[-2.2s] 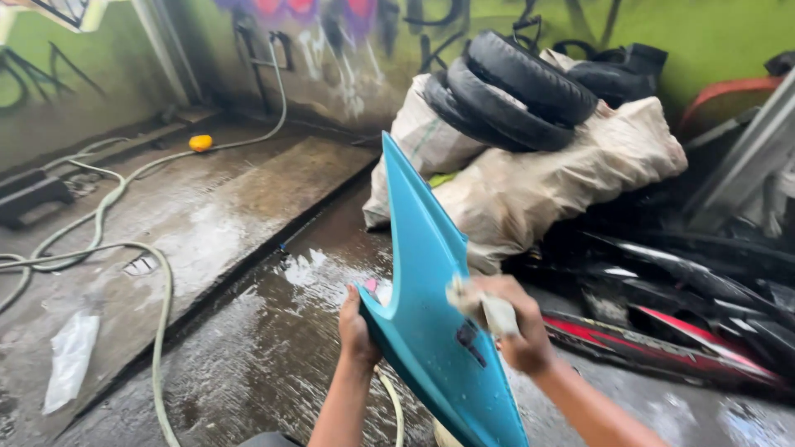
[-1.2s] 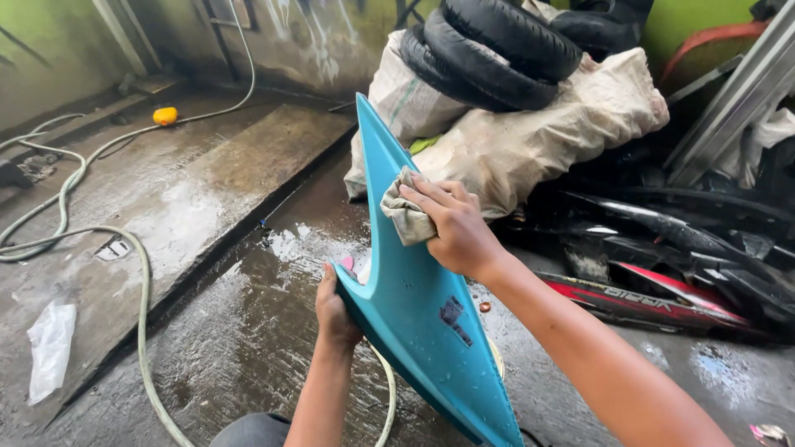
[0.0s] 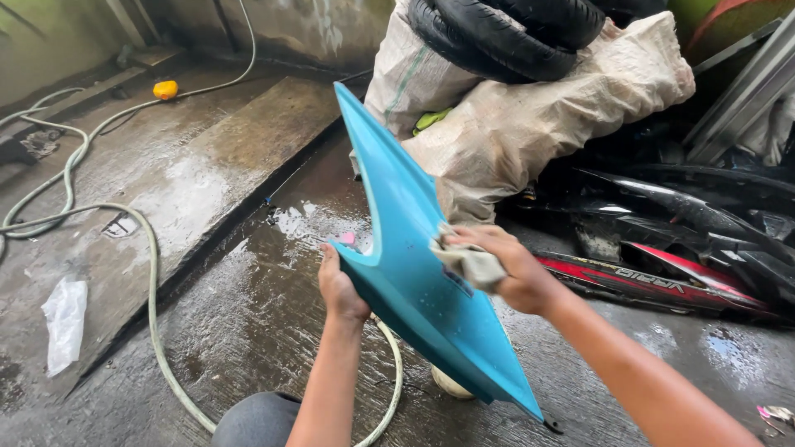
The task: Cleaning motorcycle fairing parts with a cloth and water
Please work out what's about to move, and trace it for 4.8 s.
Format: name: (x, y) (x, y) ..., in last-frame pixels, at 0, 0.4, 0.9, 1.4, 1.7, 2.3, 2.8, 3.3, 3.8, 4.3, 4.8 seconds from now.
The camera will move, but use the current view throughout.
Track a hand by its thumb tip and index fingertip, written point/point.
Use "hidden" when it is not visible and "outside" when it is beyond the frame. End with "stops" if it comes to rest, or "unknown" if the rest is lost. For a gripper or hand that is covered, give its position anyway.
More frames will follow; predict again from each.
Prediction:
turquoise motorcycle fairing panel: (420, 267) (407, 265) (385, 258) (395, 256) (396, 263) (448, 295) (443, 312) (464, 313) (465, 315) (450, 301) (435, 300)
beige cleaning cloth: (467, 260) (417, 294) (460, 339) (456, 263) (459, 257) (446, 270) (453, 287) (476, 274) (551, 215) (634, 193) (556, 240)
left hand: (323, 239)/(347, 243) (314, 244)/(340, 248) (291, 251)/(315, 232) (300, 249)/(317, 234) (303, 255)/(327, 240) (419, 270)/(409, 276) (433, 276)/(421, 281) (432, 281)/(421, 295) (435, 288)/(419, 301) (443, 307)/(405, 303) (443, 307)/(402, 308)
right hand: (468, 271)/(449, 239) (459, 302)/(398, 281) (497, 346)/(443, 328) (460, 269)/(455, 233) (462, 260)/(461, 274) (463, 277)/(463, 262) (443, 300)/(445, 264) (475, 277)/(474, 247) (548, 216)/(559, 191) (638, 204)/(643, 174) (563, 248)/(564, 217)

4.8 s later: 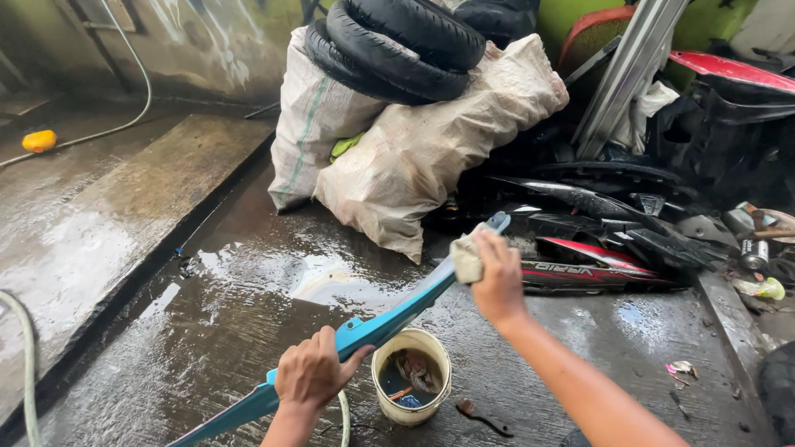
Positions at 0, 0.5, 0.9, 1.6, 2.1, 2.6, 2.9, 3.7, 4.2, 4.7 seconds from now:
turquoise motorcycle fairing panel: (360, 338) (362, 344) (371, 345) (381, 349) (368, 345) (396, 345) (397, 324) (391, 328) (406, 366) (403, 367)
beige cleaning cloth: (468, 256) (389, 355) (435, 274) (484, 220) (511, 211) (510, 200) (545, 200) (425, 350) (439, 331) (435, 330)
left hand: (369, 343)/(327, 353) (336, 320)/(320, 343) (337, 318)/(321, 352) (341, 318)/(330, 346) (327, 320)/(322, 348) (358, 320)/(350, 351) (345, 309)/(351, 345) (357, 318)/(369, 342) (365, 366)/(352, 374) (361, 360)/(358, 372)
right hand: (476, 262)/(472, 233) (384, 364)/(373, 351) (427, 274)/(430, 251) (483, 237)/(488, 197) (524, 212)/(511, 205) (503, 207)/(521, 170) (545, 196)/(585, 174) (436, 350)/(410, 341) (444, 330)/(431, 318) (437, 328)/(426, 318)

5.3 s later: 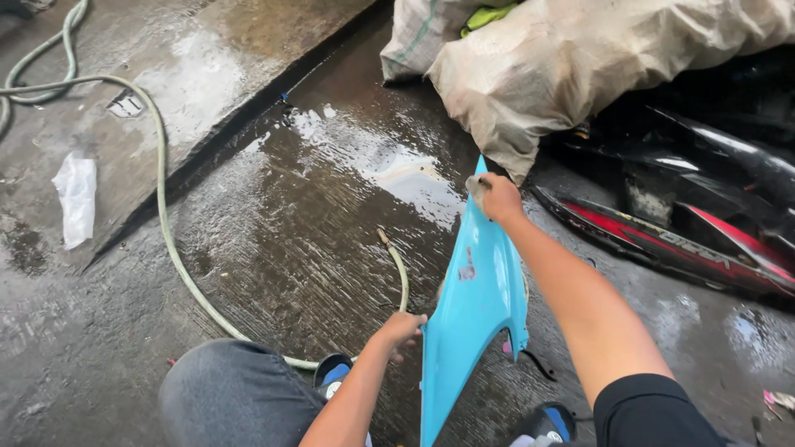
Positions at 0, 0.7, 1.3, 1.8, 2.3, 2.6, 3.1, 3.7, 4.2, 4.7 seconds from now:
turquoise motorcycle fairing panel: (482, 286) (476, 295) (483, 289) (463, 264) stops
beige cleaning cloth: (477, 189) (454, 269) (446, 318) (439, 281) (459, 253) (485, 234) (522, 179) (529, 124) stops
left hand: (424, 318)/(415, 322) (423, 317)/(427, 320) (429, 308)/(428, 320) (430, 253)/(442, 254) (429, 235)/(457, 236) (474, 229)/(474, 222) (503, 168)/(510, 166) (503, 133)/(492, 129) (502, 133)/(496, 123) (495, 143)/(488, 140)
right hand: (482, 187)/(473, 178) (471, 280)/(454, 267) (466, 319)/(443, 310) (446, 283)/(439, 262) (460, 278)/(459, 259) (497, 264)/(490, 242) (525, 202)/(512, 187) (535, 133)/(530, 122) (520, 142)/(519, 124) (524, 165)/(530, 140)

